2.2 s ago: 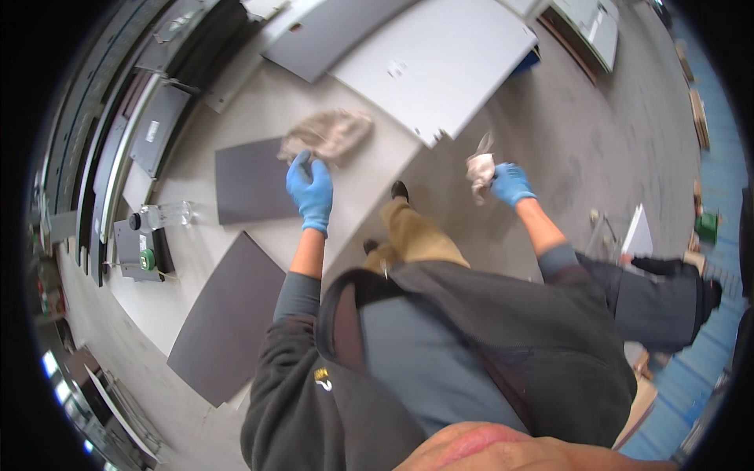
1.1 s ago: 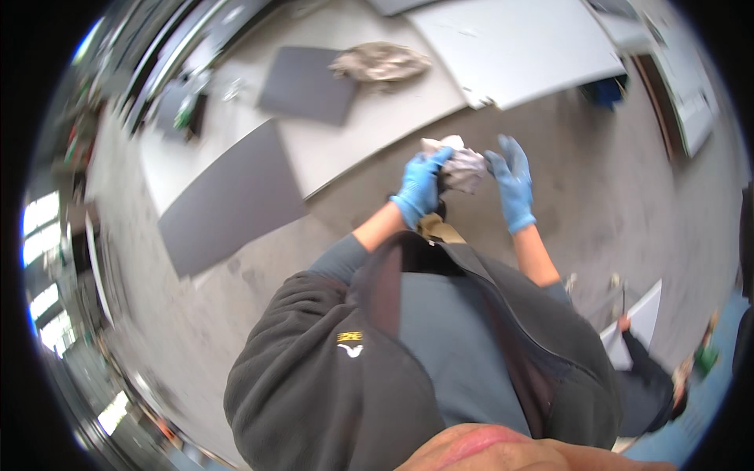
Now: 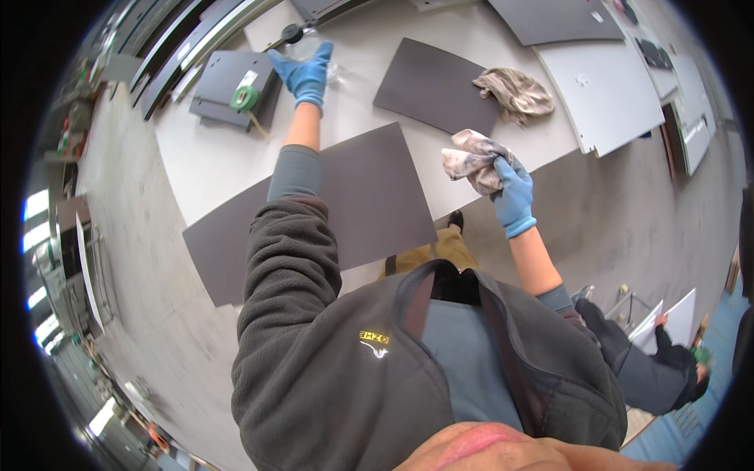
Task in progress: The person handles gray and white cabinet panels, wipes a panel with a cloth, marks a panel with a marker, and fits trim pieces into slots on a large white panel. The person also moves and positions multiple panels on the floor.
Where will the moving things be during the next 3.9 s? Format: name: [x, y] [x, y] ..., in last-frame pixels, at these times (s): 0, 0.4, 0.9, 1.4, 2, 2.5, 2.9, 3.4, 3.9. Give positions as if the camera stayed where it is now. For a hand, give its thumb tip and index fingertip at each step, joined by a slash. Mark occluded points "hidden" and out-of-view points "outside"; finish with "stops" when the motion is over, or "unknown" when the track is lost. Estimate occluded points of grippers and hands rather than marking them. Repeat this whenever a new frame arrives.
small stained white cloth: [476, 160] [480, 144] [505, 136] [517, 162] [507, 165] [508, 174] [454, 175] [440, 172] [372, 228]
clear plastic bottle with black cap: [311, 52] [335, 49] [477, 204] [491, 221] [493, 222] [464, 206] [339, 70] [320, 87] [308, 104]
left hand: [331, 46]/[271, 51] [361, 45]/[334, 27] [512, 196]/[499, 180] [515, 176]/[518, 188] [516, 182]/[516, 196] [488, 175]/[480, 173] [364, 70]/[330, 48] [322, 57]/[288, 47] [249, 274]/[235, 277]
right hand: [499, 156]/[491, 147] [497, 143]/[489, 135] [522, 151]/[506, 137] [538, 167]/[518, 162] [528, 166]/[510, 165] [527, 161]/[504, 155] [487, 162]/[461, 155] [464, 174]/[451, 164] [383, 261]/[372, 247]

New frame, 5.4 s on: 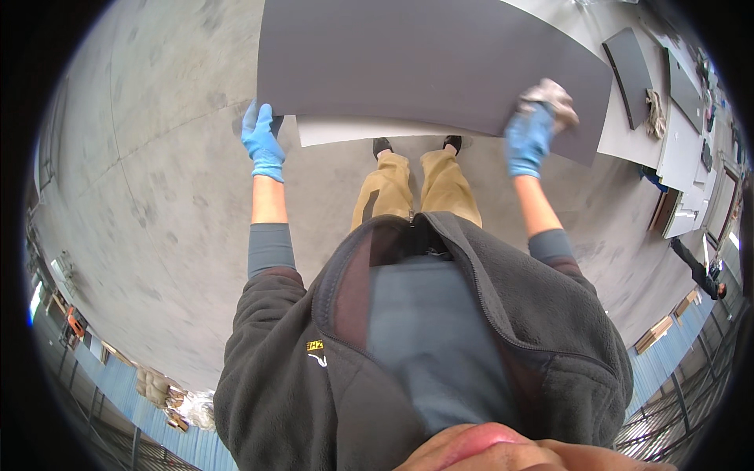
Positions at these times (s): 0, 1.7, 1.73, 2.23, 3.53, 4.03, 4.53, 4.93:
small stained white cloth: [549, 106] [441, 80] [449, 81] [393, 82] [559, 141] [370, 87] [476, 106] [596, 188]
large dark gray panel: [430, 65] [433, 60] [432, 59] [434, 62] [434, 62] [441, 65] [448, 63] [452, 65]
right hand: [523, 112]/[530, 99] [445, 84]/[446, 85] [448, 83]/[448, 84] [370, 101]/[373, 97] [538, 158]/[542, 150] [352, 122]/[350, 118] [460, 135]/[460, 132] [603, 176]/[602, 179]

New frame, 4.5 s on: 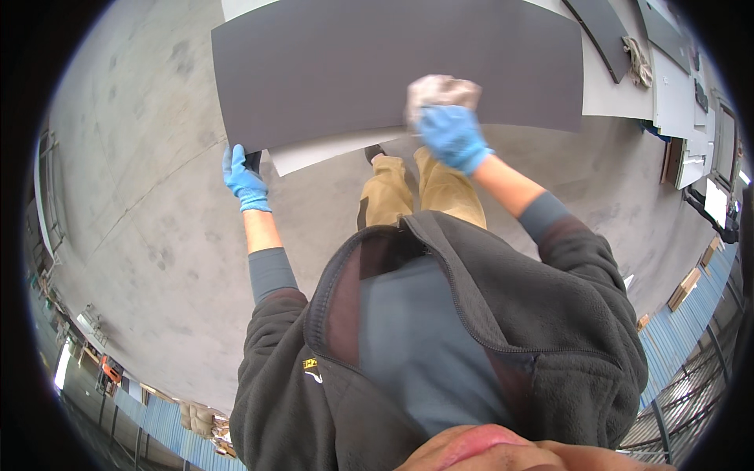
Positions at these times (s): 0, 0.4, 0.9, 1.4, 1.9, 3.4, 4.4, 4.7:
small stained white cloth: [442, 97] [590, 154] [572, 65] outside stops
large dark gray panel: [401, 61] [401, 62] [405, 63] [432, 59] [470, 88] [664, 257] [658, 255] [670, 242]
left hand: [237, 147]/[233, 138] [235, 148]/[232, 140] [229, 149]/[226, 142] [214, 117]/[222, 124] [198, 155]/[220, 171] [696, 168]/[683, 163] [677, 199]/[666, 193] [682, 199]/[671, 196]
right hand: [431, 131]/[430, 127] [595, 140]/[595, 142] outside [575, 105]/[569, 118] [604, 129]/[588, 147] [629, 316]/[621, 311] [637, 302]/[630, 300] [653, 289]/[648, 286]

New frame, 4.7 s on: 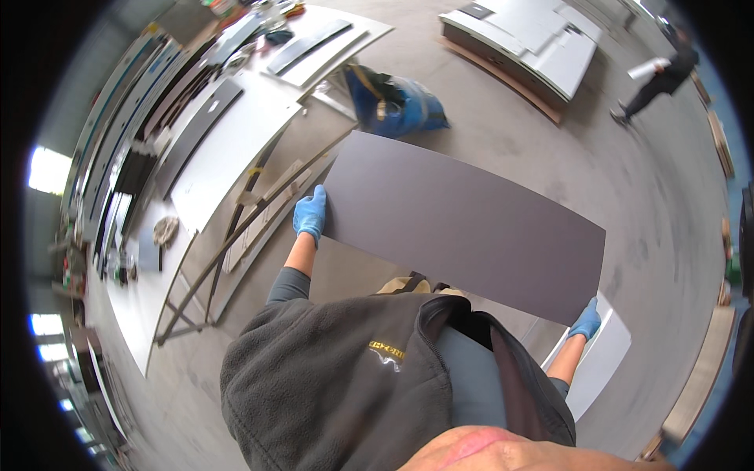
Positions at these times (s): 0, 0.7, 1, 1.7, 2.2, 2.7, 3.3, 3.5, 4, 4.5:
large dark gray panel: [465, 224] [314, 196] [261, 194] [242, 174] [246, 164] [244, 166] [243, 172] [246, 173] [247, 175] [257, 188]
left hand: [320, 187]/[320, 207] [210, 278]/[225, 289] [181, 280]/[196, 289] [172, 269]/[183, 275] [169, 251]/[179, 259] [170, 248]/[181, 258] [174, 258]/[186, 270] [177, 259]/[190, 271] [179, 262]/[190, 276] [177, 255]/[179, 267]
right hand: [595, 293]/[581, 300] [452, 127]/[453, 143] [369, 111]/[376, 126] [314, 98]/[324, 109] [319, 99]/[325, 112] [312, 104]/[319, 117] [304, 108]/[311, 120] [305, 109]/[312, 121] [304, 112]/[312, 121] [349, 79]/[354, 83]

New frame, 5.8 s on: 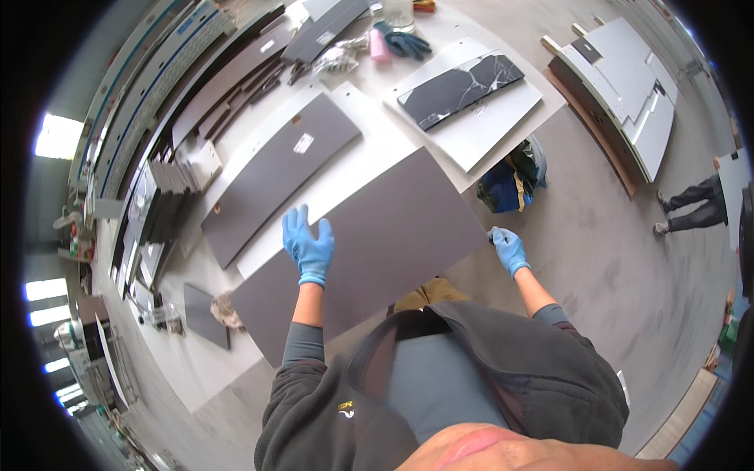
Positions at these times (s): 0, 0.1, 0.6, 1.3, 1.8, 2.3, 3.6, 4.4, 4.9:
long narrow dark gray trim strip: [330, 29] [330, 29] [330, 29] hidden hidden hidden [357, 15] [341, 23] [335, 13]
left hand: [324, 221]/[306, 206] [337, 189]/[320, 166] [507, 135]/[499, 118] [574, 120]/[569, 117] [562, 65]/[557, 66] [521, 36]/[517, 40] outside outside outside/[507, 7]
right hand: [493, 229]/[490, 235] [495, 235]/[493, 240] [561, 268]/[556, 278] [663, 115]/[662, 116] [642, 122]/[640, 128] [615, 17]/[617, 20] outside outside outside

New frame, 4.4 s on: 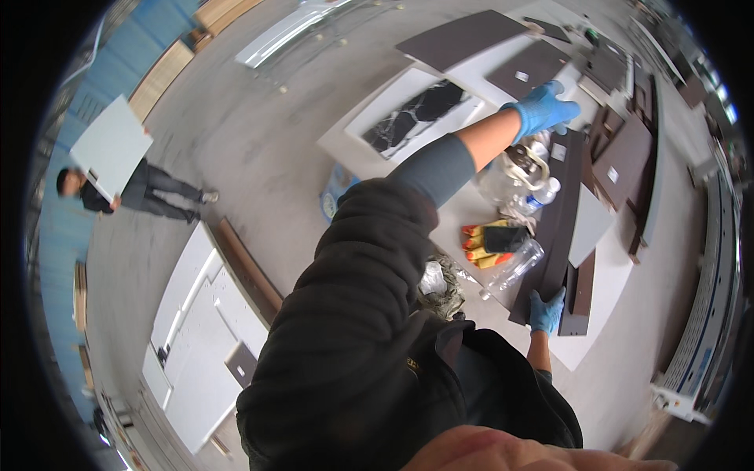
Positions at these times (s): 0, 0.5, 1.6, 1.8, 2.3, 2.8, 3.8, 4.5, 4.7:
long narrow dark gray trim strip: [565, 224] [575, 210] [316, 180] [313, 173] [325, 165] [316, 170] [219, 119] [186, 201] [176, 236]
left hand: [577, 112]/[560, 89] [379, 173]/[379, 163] [381, 258]/[370, 222] [349, 262]/[346, 232] [311, 238]/[318, 223] [296, 235]/[313, 222] [206, 139]/[223, 137] [192, 206]/[196, 213] [180, 230]/[186, 239]
right hand: [535, 294]/[566, 286] [541, 295]/[569, 290] [463, 286]/[464, 262] [430, 268]/[430, 249] [388, 207]/[394, 195] [365, 200]/[371, 188] [281, 124]/[289, 123] [222, 173]/[226, 175] [208, 190]/[211, 191]

